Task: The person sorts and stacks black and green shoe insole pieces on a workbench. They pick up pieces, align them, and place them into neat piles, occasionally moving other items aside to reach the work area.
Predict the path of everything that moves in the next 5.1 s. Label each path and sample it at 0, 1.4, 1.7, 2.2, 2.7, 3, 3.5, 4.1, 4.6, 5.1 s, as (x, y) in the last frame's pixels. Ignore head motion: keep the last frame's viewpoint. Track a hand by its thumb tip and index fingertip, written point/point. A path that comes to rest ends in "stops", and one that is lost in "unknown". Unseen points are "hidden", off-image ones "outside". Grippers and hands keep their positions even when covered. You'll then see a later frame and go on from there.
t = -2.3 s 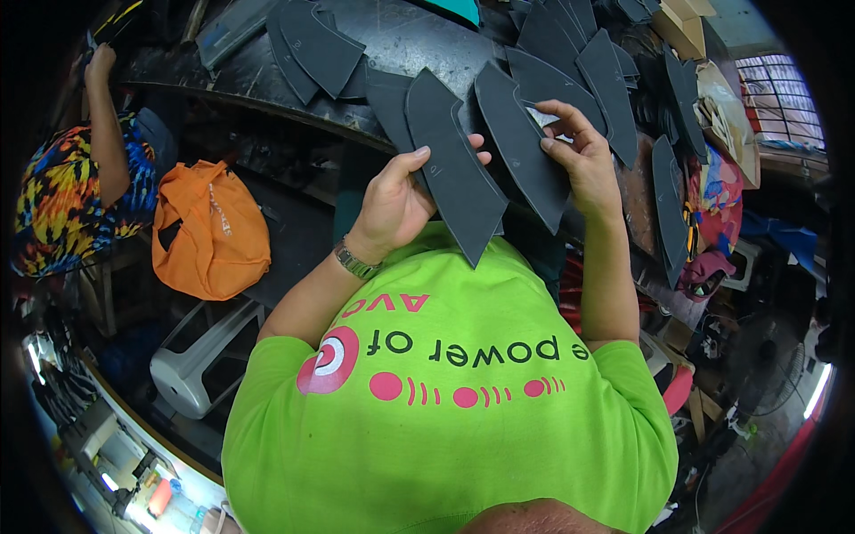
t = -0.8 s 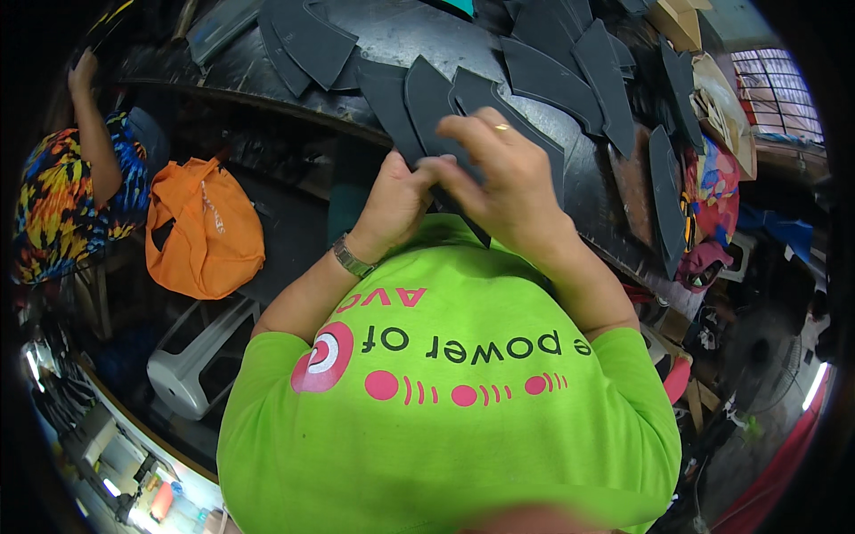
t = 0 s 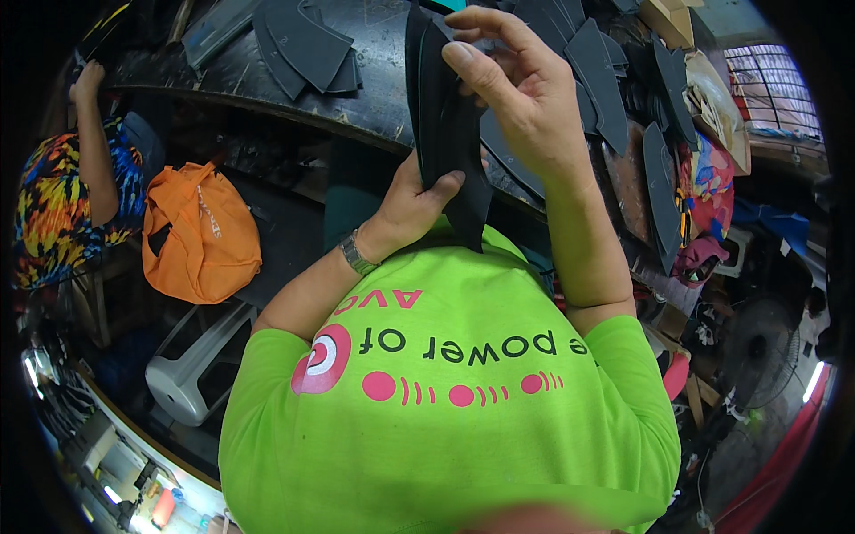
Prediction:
bunch of black and green insole pieces: (448, 120) (475, 185) (444, 162) (472, 115) (489, 131) (485, 127) (495, 126) (503, 124) (458, 29) outside
left hand: (462, 178)/(474, 153) (489, 180)/(506, 188) (414, 104)/(471, 110) (480, 102)/(465, 63) (451, 113)/(480, 42) (451, 130)/(458, 37) (450, 123)/(451, 78) (440, 124)/(470, 72) (387, 12)/outside outside
right hand: (448, 60)/(447, 28) (535, 74)/(524, 61) (579, 103)/(573, 81) (494, 175)/(495, 128) (507, 179)/(531, 124) (511, 175)/(520, 136) (539, 160)/(549, 113) (547, 152)/(556, 112) (523, 61)/(531, 18) outside

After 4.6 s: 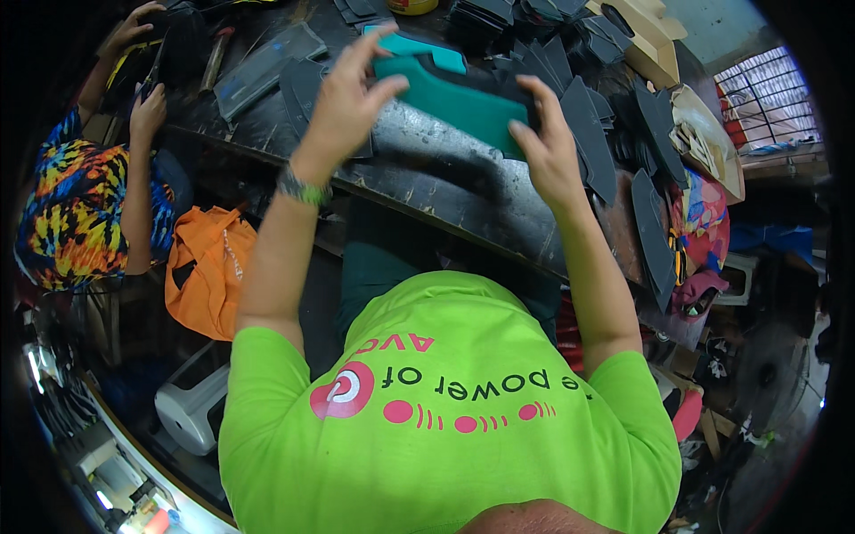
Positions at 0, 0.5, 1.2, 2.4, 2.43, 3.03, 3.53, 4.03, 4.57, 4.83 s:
bunch of black and green insole pieces: (458, 100) (416, 47) (412, 60) hidden hidden hidden hidden hidden hidden hidden
small pile of black and green insole pieces: (302, 96) (302, 96) (302, 96) (322, 102) (322, 102) (339, 90) (373, 144) (411, 161) (388, 168) (395, 170)
left hand: (397, 85)/(393, 37) (380, 30)/(376, 14) (387, 50)/(383, 28) (339, 119)/(294, 80) (340, 119)/(293, 78) (341, 101)/(343, 87) (338, 124)/(379, 106) (387, 145)/(400, 127) (341, 143)/(386, 122) (348, 141)/(396, 122)
right hand: (515, 126)/(521, 85) (449, 52)/(463, 31) (431, 76)/(451, 53) (343, 136)/(347, 87) (344, 138)/(346, 87) (356, 133)/(363, 92) (486, 128)/(482, 127) (454, 174)/(459, 167) (522, 172)/(518, 162) (544, 187)/(523, 166)

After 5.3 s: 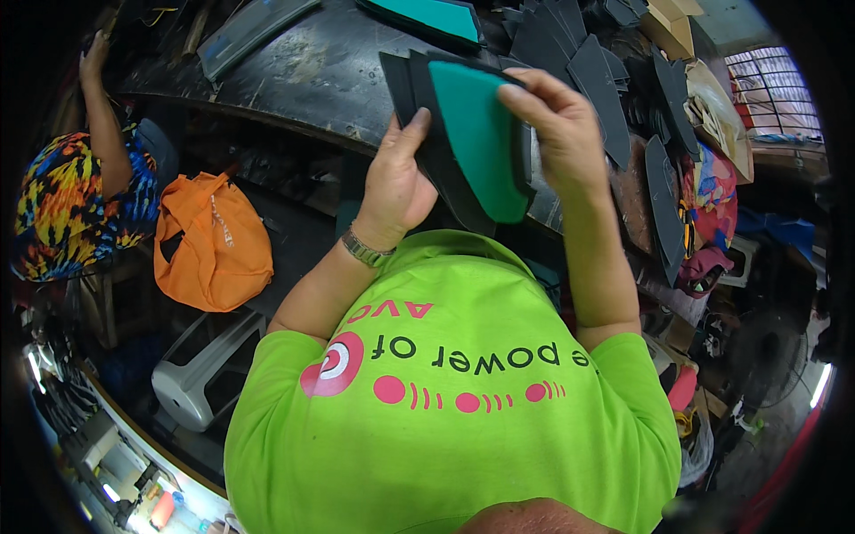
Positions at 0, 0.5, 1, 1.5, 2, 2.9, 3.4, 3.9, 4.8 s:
small pile of black and green insole pieces: (427, 133) (367, 59) (470, 134) (455, 97) (434, 103) (463, 143) (437, 145) (444, 121) (416, 3)
left hand: (414, 110)/(435, 88) (384, 73)/(397, 36) (479, 199)/(520, 129) (481, 103)/(496, 63) (444, 102)/(425, 62) (417, 152)/(423, 90) (464, 142)/(471, 93) (401, 119)/(388, 58) outside
right hand: (506, 94)/(501, 87) (612, 106)/(605, 80) (670, 125)/(669, 103) (601, 70)/(592, 41) (501, 151)/(495, 122) (509, 174)/(506, 141) (512, 170)/(506, 118) (499, 148)/(493, 112) (458, 1)/outside

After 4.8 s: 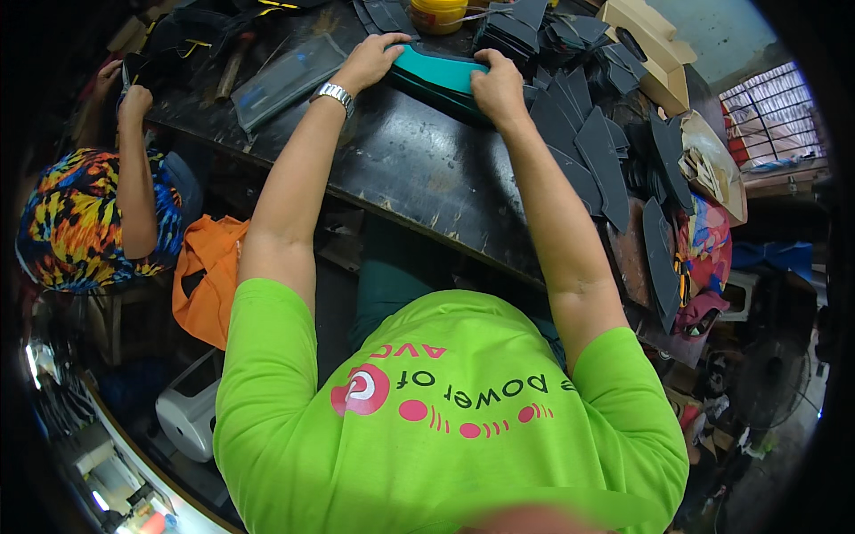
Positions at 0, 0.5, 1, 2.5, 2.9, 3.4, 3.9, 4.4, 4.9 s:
stack of green-topped insole pieces: (436, 93) (421, 72) (413, 69) (451, 88) stops
fanned pile of black insole pieces: (659, 262) (659, 262) (659, 262) (532, 211) (426, 196) (425, 208) (393, 230) (387, 234) (411, 207)
stack of black insole pieces: (669, 158) (669, 158) (669, 158) (669, 158) (658, 143) (663, 150) (477, 178) (480, 179) (484, 189)
black insole piece: hidden hidden hidden hidden hidden hidden (375, 224) (371, 214) (399, 186)
left hand: (401, 45)/(408, 34) (406, 75)/(407, 38) (401, 72)/(398, 33) (545, 225)/(556, 212) (412, 178)/(446, 163) (383, 197)/(442, 161) (350, 214)/(415, 182) (371, 223)/(420, 183) (405, 195)/(419, 190)
right hand: (477, 72)/(476, 54) (428, 106)/(450, 48) (419, 102)/(429, 51) (610, 223)/(616, 195) (652, 175)/(672, 144) (648, 190)/(674, 151) (480, 220)/(520, 165) (494, 210)/(517, 183) (537, 183)/(542, 176)

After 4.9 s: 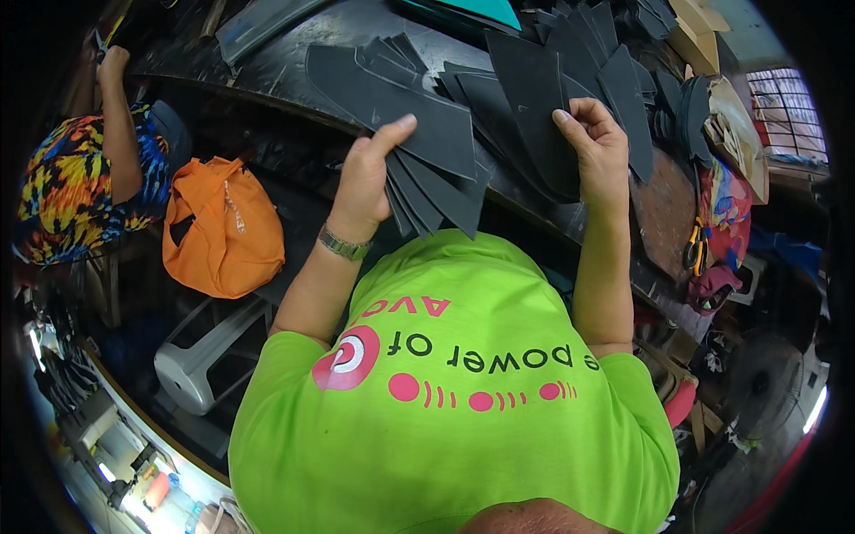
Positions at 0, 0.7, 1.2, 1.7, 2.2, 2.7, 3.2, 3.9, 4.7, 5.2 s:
fanned pile of black insole pieces: (407, 133) (385, 74) stops
black and green insole piece: (537, 109) (533, 160) (541, 125) (494, 158) (574, 147) (670, 208) (669, 215) stops
black insole piece: (394, 109) (363, 39) (462, 133) (503, 125) hidden hidden hidden hidden hidden hidden
black insole piece: hidden hidden hidden (388, 69) (388, 69) (387, 74) (327, 60) (336, 90) stops
left hand: (400, 118)/(418, 114) (342, 25)/(322, 14) (441, 85)/(459, 65) (460, 117)/(497, 117) (512, 129)/(525, 93) (379, 46)/(341, 13) (307, 12)/(307, 4) (372, 46)/(344, 5) (373, 49)/(349, 4) (370, 44)/(354, 6)
right hand: (554, 116)/(559, 109) (578, 157)/(577, 140) (564, 154)/(574, 129) (505, 167)/(514, 139) (599, 170)/(600, 137) (682, 210)/(691, 191) (512, 172)/(541, 125) (517, 165)/(552, 109) (522, 167)/(546, 115) (523, 166)/(544, 114)

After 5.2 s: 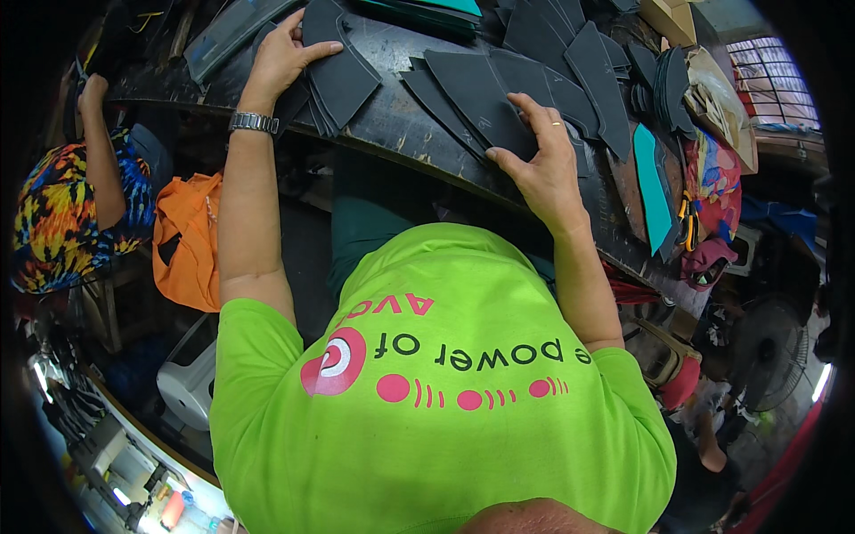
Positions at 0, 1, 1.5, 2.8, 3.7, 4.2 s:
black and green insole piece: hidden (504, 106) (495, 109) (483, 139) (657, 184) (657, 184)
black insole piece: (339, 64) (326, 63) (314, 47) (501, 93) hidden hidden
left hand: (334, 47)/(316, 11) (320, 34)/(313, 17) (271, 4)/outside (469, 86)/(501, 81) (279, 62)/(279, 43) (259, 54)/(248, 36)
right hand: (496, 153)/(513, 98) (521, 126)/(527, 104) (572, 124)/(572, 106) (524, 153)/(528, 117) (564, 134)/(563, 115) (491, 150)/(500, 103)

